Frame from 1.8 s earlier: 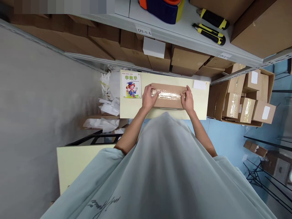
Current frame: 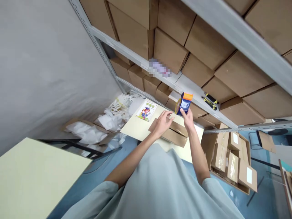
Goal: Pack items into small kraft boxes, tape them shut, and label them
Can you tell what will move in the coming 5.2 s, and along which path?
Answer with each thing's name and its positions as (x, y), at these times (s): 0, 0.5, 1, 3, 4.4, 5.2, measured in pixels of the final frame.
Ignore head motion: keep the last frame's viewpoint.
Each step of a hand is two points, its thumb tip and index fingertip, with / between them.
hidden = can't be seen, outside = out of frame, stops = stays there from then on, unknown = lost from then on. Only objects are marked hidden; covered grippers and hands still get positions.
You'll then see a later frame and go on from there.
orange and blue tape dispenser: (184, 104) (182, 123) (175, 133) (179, 144) (176, 131) (204, 144)
left hand: (172, 117)/(173, 113) (175, 133)/(175, 130) (176, 128)/(172, 125) unknown
right hand: (180, 106)/(181, 105) (177, 130)/(174, 126) (172, 144)/(173, 136) (181, 151)/(181, 150) (174, 132)/(179, 135) (205, 145)/(207, 147)

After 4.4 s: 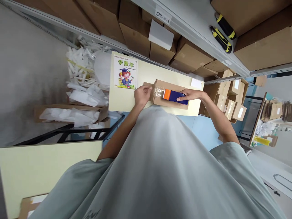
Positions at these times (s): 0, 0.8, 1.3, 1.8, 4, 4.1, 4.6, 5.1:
small kraft cardboard box: (170, 94) (170, 94) (170, 94) (170, 94) (173, 95) (174, 95) (178, 85) (169, 89)
orange and blue tape dispenser: (176, 96) (210, 102) (202, 102) (199, 101) (190, 6) stops
right hand: (176, 102)/(181, 102) (210, 106)/(211, 105) (199, 106)/(203, 107) (194, 103)/(196, 104) unknown

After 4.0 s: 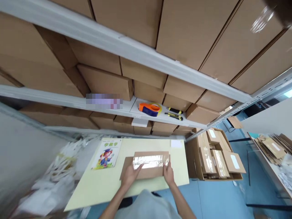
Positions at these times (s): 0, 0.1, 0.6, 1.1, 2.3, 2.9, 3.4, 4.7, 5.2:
small kraft cardboard box: (151, 165) (151, 165) (154, 153) (150, 159) (149, 159) (148, 162) (146, 159) (144, 159) (149, 161)
translucent white wrapping sheet: (88, 155) (88, 155) (88, 155) (88, 155) (88, 155) (88, 155) (88, 155) (108, 155) (111, 154)
left hand: (142, 163)/(139, 164) (143, 163)/(140, 164) (138, 169)/(133, 170) (131, 179)/(133, 173) (124, 166)/(117, 163) (139, 171)/(142, 165) (133, 191)/(141, 190) (104, 161)/(104, 160) (109, 152)/(99, 156)

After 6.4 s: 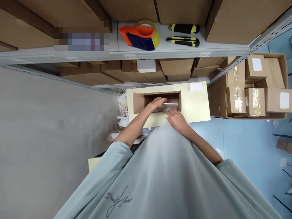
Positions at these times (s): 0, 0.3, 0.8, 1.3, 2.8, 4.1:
children's book with cartoon cover: (169, 106) (165, 105) (160, 102) (160, 102) hidden hidden
translucent white wrapping sheet: (170, 107) (167, 105) (162, 101) (162, 101) hidden hidden
left hand: (162, 108)/(165, 105) (165, 106)/(166, 102) (152, 109)/(153, 103) (144, 115)/(143, 111) (150, 104)/(147, 99) (149, 103)/(149, 101)
right hand: (167, 117)/(166, 113) (168, 116)/(166, 112) (174, 105)/(173, 102) (176, 90)/(175, 88) (175, 100)/(174, 100) (176, 102)/(176, 100)

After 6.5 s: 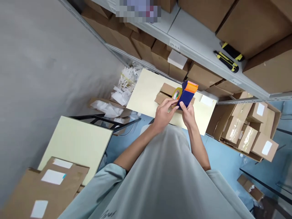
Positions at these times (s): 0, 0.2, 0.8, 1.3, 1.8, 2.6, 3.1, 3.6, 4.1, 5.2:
orange and blue tape dispenser: (185, 95) (190, 101) (181, 112) (179, 114) (180, 117) (176, 99) (176, 99) (176, 100) stops
left hand: (178, 105)/(179, 101) (182, 111)/(183, 107) (176, 107)/(179, 96) (170, 113)/(173, 116) (141, 96)/(143, 97) (154, 92)/(155, 92) (158, 95)/(159, 94) (158, 93)/(160, 94) (160, 95)/(161, 94) (159, 97)/(160, 94)
right hand: (180, 101)/(178, 97) (184, 108)/(180, 102) (175, 122)/(177, 116) (174, 123)/(176, 118) (177, 123)/(182, 123) (172, 104)/(181, 107) (172, 104)/(181, 107) (173, 104)/(181, 108) (172, 105)/(180, 109) (171, 105)/(179, 110)

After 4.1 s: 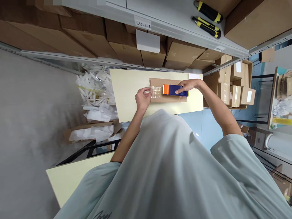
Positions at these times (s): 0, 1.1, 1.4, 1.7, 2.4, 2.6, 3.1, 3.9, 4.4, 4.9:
orange and blue tape dispenser: (176, 90) (175, 91) (175, 91) (176, 91) (176, 91) (176, 91) (177, 88) (196, 89) (205, 90) (206, 92)
left hand: (151, 91)/(151, 89) (150, 93)/(150, 89) (150, 93)/(150, 90) (150, 93)/(150, 90) (150, 88)/(149, 89) stops

